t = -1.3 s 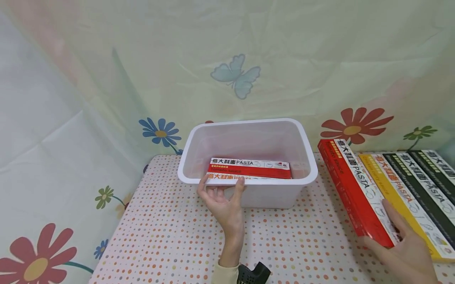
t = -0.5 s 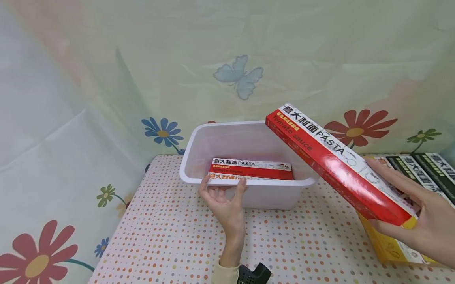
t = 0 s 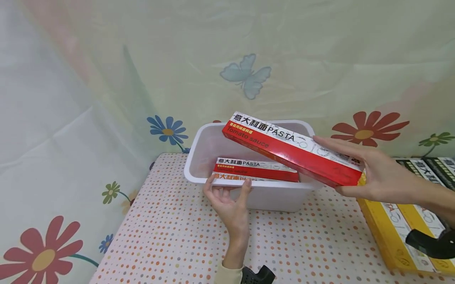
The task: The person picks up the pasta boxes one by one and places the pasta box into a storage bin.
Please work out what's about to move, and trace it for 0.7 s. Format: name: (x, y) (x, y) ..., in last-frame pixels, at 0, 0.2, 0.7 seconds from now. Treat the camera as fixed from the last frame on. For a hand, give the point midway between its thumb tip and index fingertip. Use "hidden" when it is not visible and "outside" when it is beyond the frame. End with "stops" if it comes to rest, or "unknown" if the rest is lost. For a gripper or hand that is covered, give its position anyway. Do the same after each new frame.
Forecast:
red tomato sauce pasta box: (293, 149) (283, 152) (267, 162)
right hand: (336, 167) (324, 163) (302, 163)

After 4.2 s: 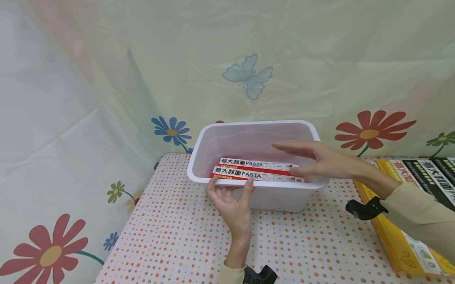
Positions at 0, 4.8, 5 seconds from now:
right hand: (290, 159) (412, 256) (410, 255)

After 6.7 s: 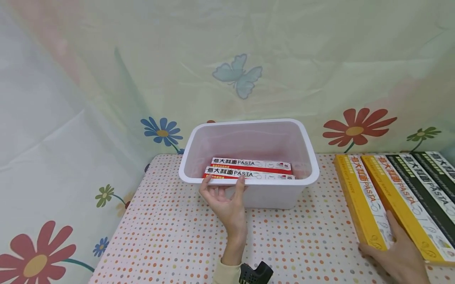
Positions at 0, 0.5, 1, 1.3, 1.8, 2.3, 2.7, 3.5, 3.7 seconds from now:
yellow chicken curry pasta box: (363, 202) (364, 202) (374, 195) (378, 183) (338, 164) (295, 163) (277, 155) (261, 151) hidden
right hand: (387, 233) (392, 233) (406, 230) (413, 216) (374, 194) (333, 186) (313, 173) (293, 158) unknown

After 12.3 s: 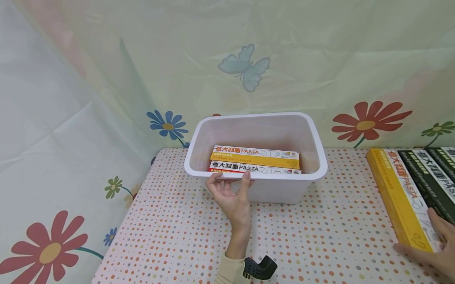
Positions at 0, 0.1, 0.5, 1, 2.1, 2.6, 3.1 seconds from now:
yellow chicken curry pasta box: (403, 197) (403, 197) (402, 198) (401, 197) (361, 167) (295, 139) hidden

